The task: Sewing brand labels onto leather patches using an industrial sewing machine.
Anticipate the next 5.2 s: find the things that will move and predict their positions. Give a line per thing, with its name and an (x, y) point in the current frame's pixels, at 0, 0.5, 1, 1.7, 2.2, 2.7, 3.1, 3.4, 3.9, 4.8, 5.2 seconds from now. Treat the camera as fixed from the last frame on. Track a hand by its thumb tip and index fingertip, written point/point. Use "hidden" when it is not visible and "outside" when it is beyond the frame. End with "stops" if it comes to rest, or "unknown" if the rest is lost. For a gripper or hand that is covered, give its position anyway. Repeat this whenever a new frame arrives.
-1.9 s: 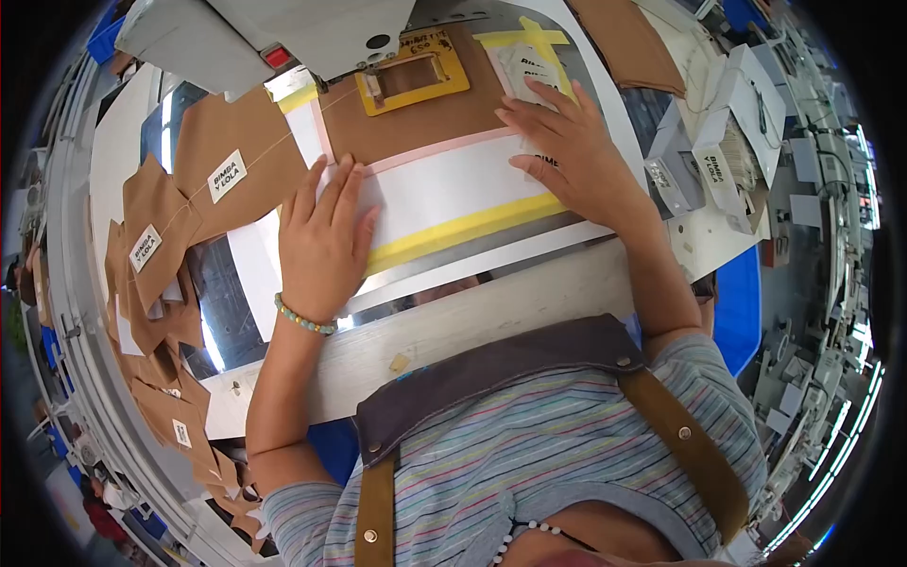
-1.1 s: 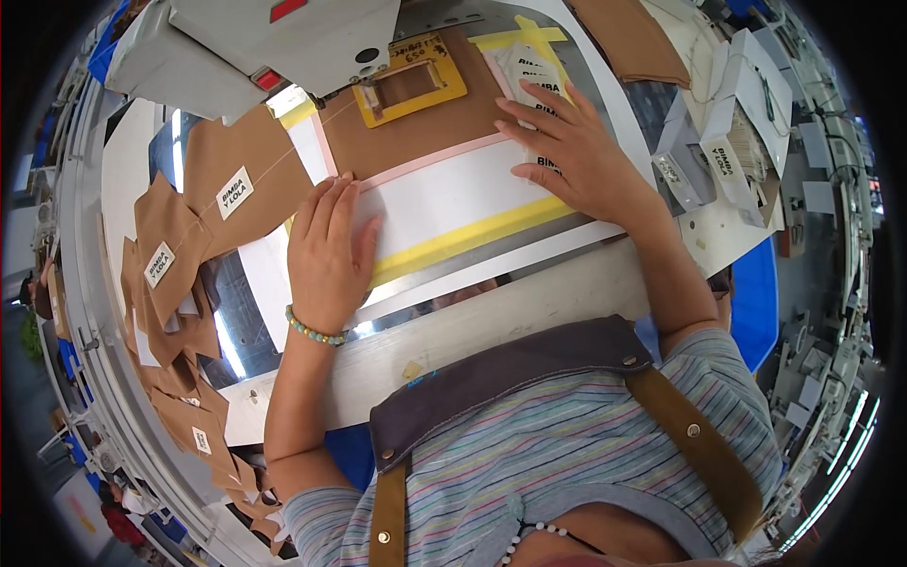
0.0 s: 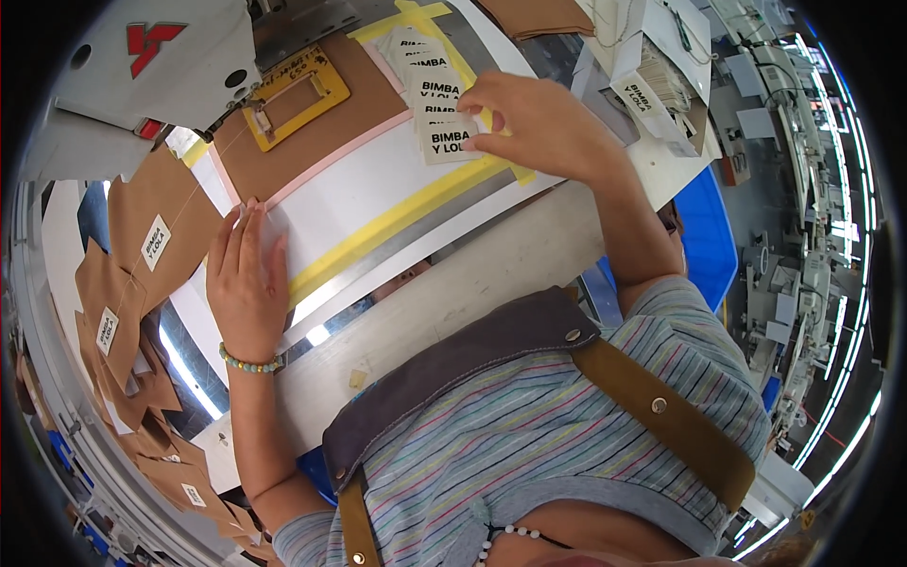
white BIMBA Y LOLA label: (449, 142) (466, 100) (301, 83) (294, 83) (288, 96) (286, 105) (283, 104) (279, 104) (276, 107) (264, 105) (264, 96)
left hand: (273, 238)/(261, 202) (274, 240)/(259, 203) (291, 204)/(276, 153) (290, 168)/(277, 126) (292, 159)/(279, 120) (291, 160)/(276, 122) (288, 159)/(276, 122) (289, 158)/(279, 123) (266, 177)/(264, 141) (252, 189)/(245, 158) (250, 192)/(241, 159)
right hand: (476, 129)/(473, 110) (489, 89)/(479, 78) (318, 60)/(308, 60) (303, 64)/(300, 60) (297, 76)/(288, 78) (304, 87)/(293, 85) (344, 91)/(325, 88) (335, 97)/(320, 94) (330, 99)/(293, 112) (315, 96)/(287, 108) (321, 84)/(291, 90)

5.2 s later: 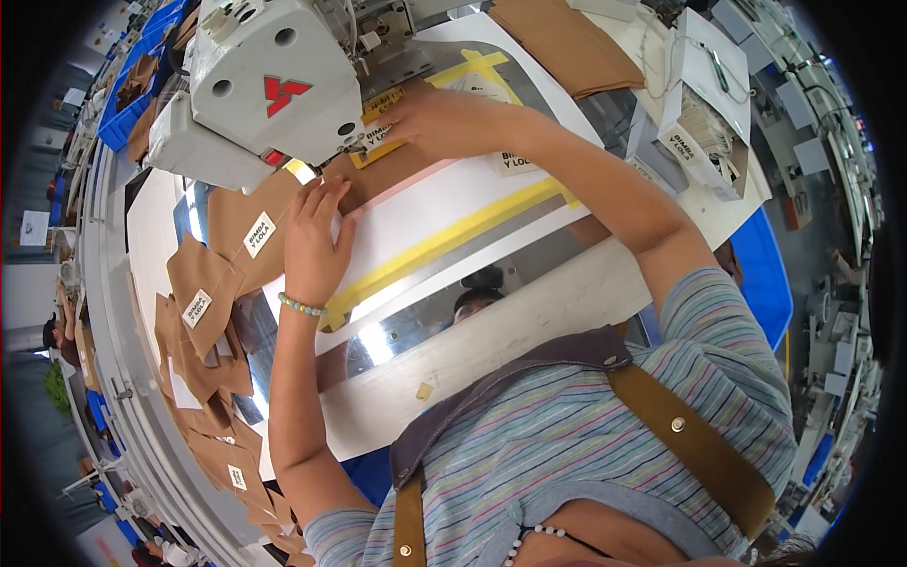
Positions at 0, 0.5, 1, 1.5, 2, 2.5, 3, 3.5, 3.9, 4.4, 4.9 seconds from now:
brown leather patch: (385, 159) (385, 159) (385, 159) (385, 159) (385, 159) (385, 159) (385, 159) (387, 158) (377, 179) (375, 205) (287, 249)
white BIMBA Y LOLA label: (378, 136) (378, 136) (378, 136) (378, 136) (378, 136) (378, 136) (378, 136) (383, 148) (376, 176) (383, 200) (284, 262)
brown leather patch with white label: (256, 231) (256, 231) (256, 231) (256, 231) (256, 231) (256, 231) (256, 231) (256, 231) (256, 231) (256, 231) (202, 295)
left hand: (352, 215)/(345, 187) (363, 202)/(353, 166) (391, 189)/(387, 156) (391, 189)/(388, 156) (390, 186)/(386, 157) (361, 181)/(348, 153) (338, 212)/(318, 171) (356, 197)/(346, 171) (352, 229)/(347, 222) (407, 251)/(403, 249) (262, 319)/(259, 317)
right hand: (414, 132)/(388, 134) (547, 35)/(536, 28) (558, 38)/(547, 31) (552, 41)/(539, 38) (547, 43)/(536, 39) (549, 44)/(536, 40) (526, 79)/(501, 69) (455, 188)/(444, 172) (457, 184)/(459, 174) (807, 505)/(779, 527) unknown

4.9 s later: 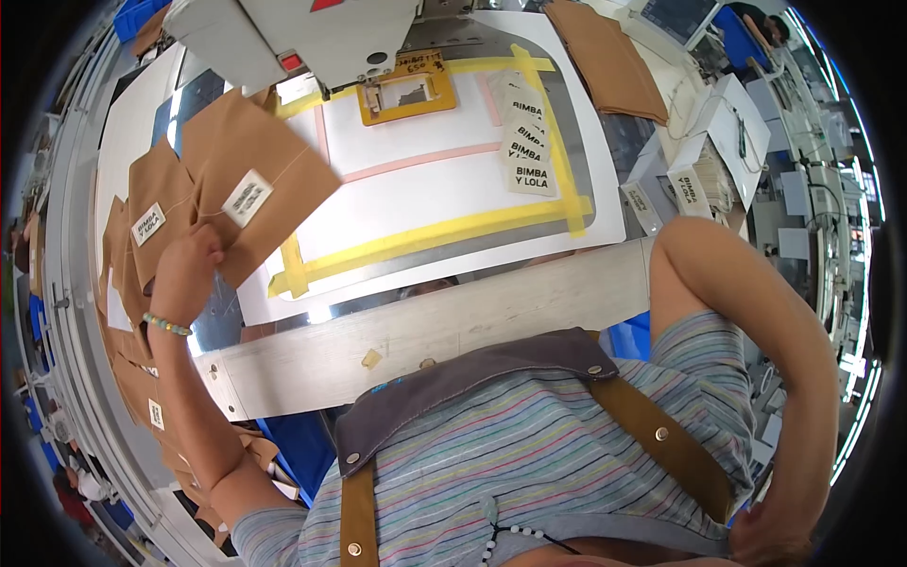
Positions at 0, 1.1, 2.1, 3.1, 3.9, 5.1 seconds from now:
brown leather patch: (255, 184) (213, 195) (206, 201) stops
white BIMBA Y LOLA label: (248, 197) (207, 199) stops
brown leather patch: (609, 61) (598, 56) (592, 30) (425, 99) (403, 122) (403, 122)
brown leather patch with white label: (156, 215) (133, 263) stops
left hand: (212, 255)/(209, 252) (201, 178)/(190, 156) (423, 168)/(450, 126) (343, 164)/(356, 145) (342, 213)/(345, 165) (332, 215)/(335, 180)
right hand: (820, 432)/(822, 450) (607, 96)/(604, 95) (567, 45)/(558, 32) (491, 118)/(472, 101) (492, 165)/(480, 115) (502, 161)/(489, 130)

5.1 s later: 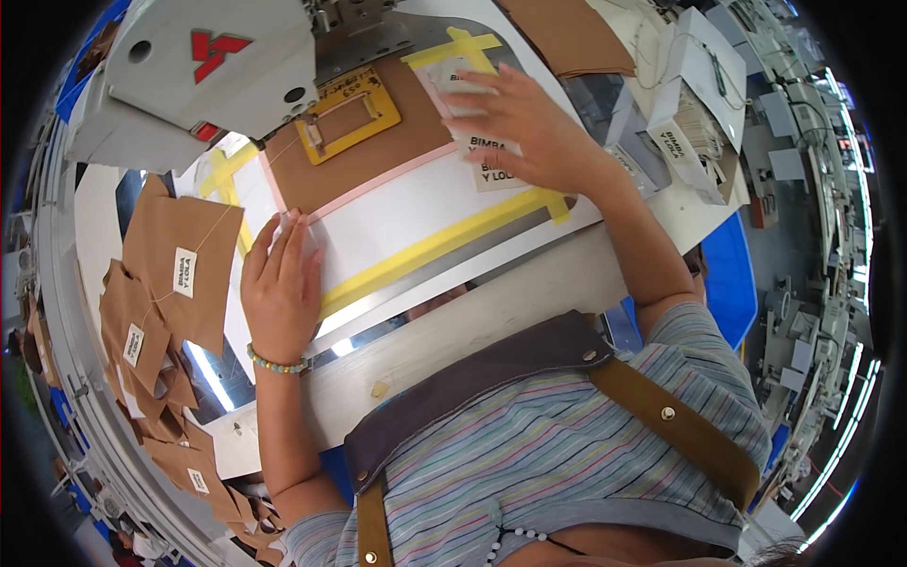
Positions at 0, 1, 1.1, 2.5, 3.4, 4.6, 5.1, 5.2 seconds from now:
white BIMBA Y LOLA label: (496, 173) (471, 163) (463, 169) (340, 121) (326, 128) (326, 120) (284, 146) (284, 146)
left hand: (310, 253)/(303, 218) (365, 242)/(361, 200) (386, 236)/(382, 193) (350, 182)/(329, 136) (334, 171)/(316, 137) (282, 198)/(268, 165) stops
right hand: (474, 158)/(454, 126) (487, 162)/(493, 149) (476, 166)/(482, 154) (365, 98)/(361, 92) (388, 109)/(374, 113) (366, 107)/(331, 125) (397, 75)/(369, 76) (458, 30)/(440, 21)

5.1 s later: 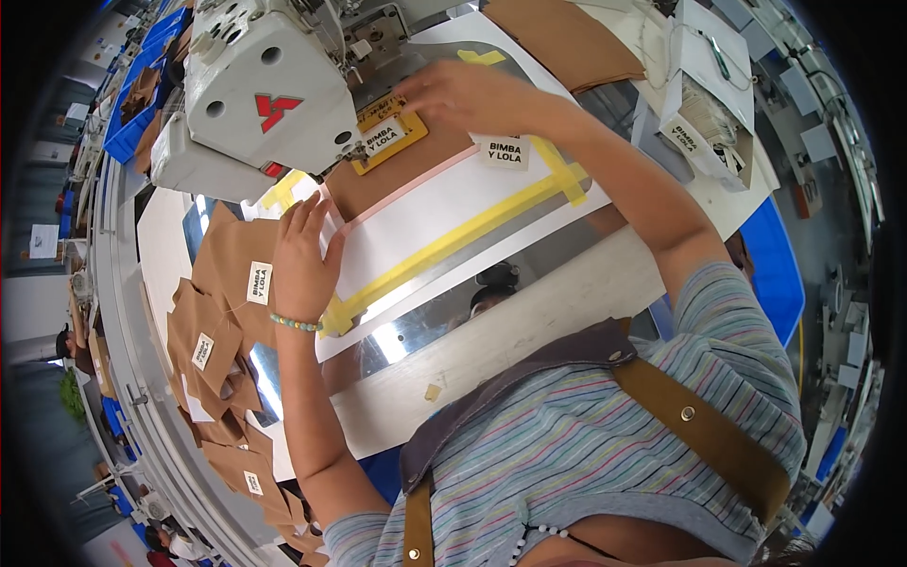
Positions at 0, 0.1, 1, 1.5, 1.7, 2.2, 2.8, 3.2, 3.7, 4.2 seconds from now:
brown leather patch: (395, 153) (395, 153) (395, 153) (395, 153) (395, 153) (395, 153) (395, 153) (381, 172) (374, 187) (359, 202)
white BIMBA Y LOLA label: (383, 137) (383, 137) (383, 137) (383, 137) (383, 137) (383, 137) (383, 137) (389, 155) (373, 172) (382, 187)
left hand: (338, 230)/(326, 201) (341, 225)/(327, 196) (368, 207)/(369, 176) (374, 204)/(370, 177) (372, 202)/(369, 172) (340, 214)/(315, 180) (324, 230)/(305, 192) (347, 207)/(347, 201) (348, 251)/(350, 245) (352, 250)/(351, 244)
right hand: (430, 109)/(407, 112) (475, 64)/(458, 57) (545, 41)/(529, 36) (544, 43)/(529, 38) (542, 44)/(528, 41) (538, 46)/(525, 45) (476, 141)/(454, 136) (435, 195)/(430, 179) (462, 167)/(461, 153) (438, 195)/(421, 194)

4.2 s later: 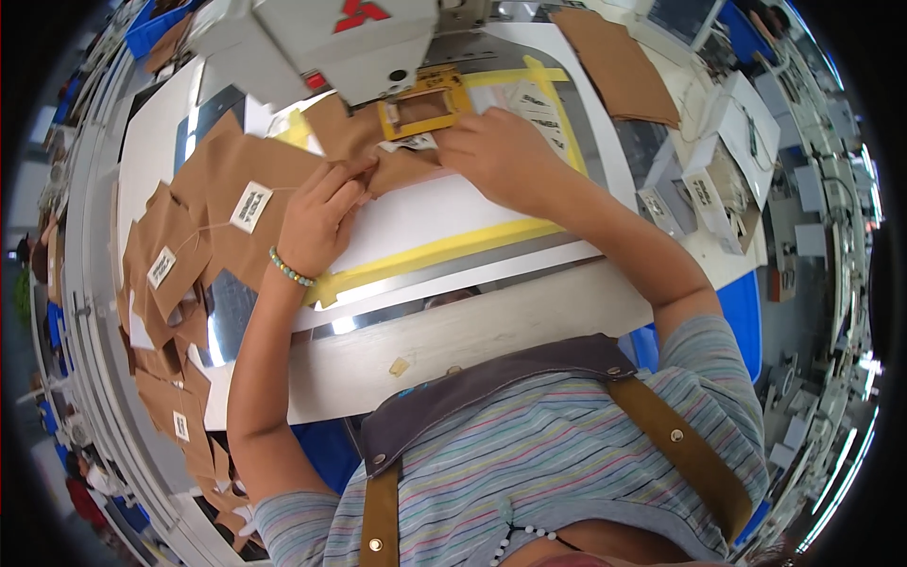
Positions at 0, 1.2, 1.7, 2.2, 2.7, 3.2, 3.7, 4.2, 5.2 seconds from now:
brown leather patch: (393, 146) (250, 184) stops
white BIMBA Y LOLA label: (408, 143) (252, 185) stops
brown leather patch: (618, 68) (618, 68) (614, 61) (622, 62) (621, 59) (621, 60) (613, 60) (630, 59) (538, 75)
left hand: (356, 198)/(358, 191) (215, 246)/(207, 222) (329, 218)/(334, 205) (345, 226)/(349, 216) (355, 230)/(357, 220) (361, 229)/(363, 219) (399, 220)/(403, 205) (491, 191)/(501, 168) (483, 141)/(485, 133)
right hand: (462, 169)/(445, 162) (623, 116)/(619, 94) (629, 105)/(623, 98) (605, 109)/(613, 103) (608, 91)/(613, 95) (620, 93)/(618, 92) (617, 93)/(614, 94) (626, 56)/(625, 55) (610, 85)/(585, 55)

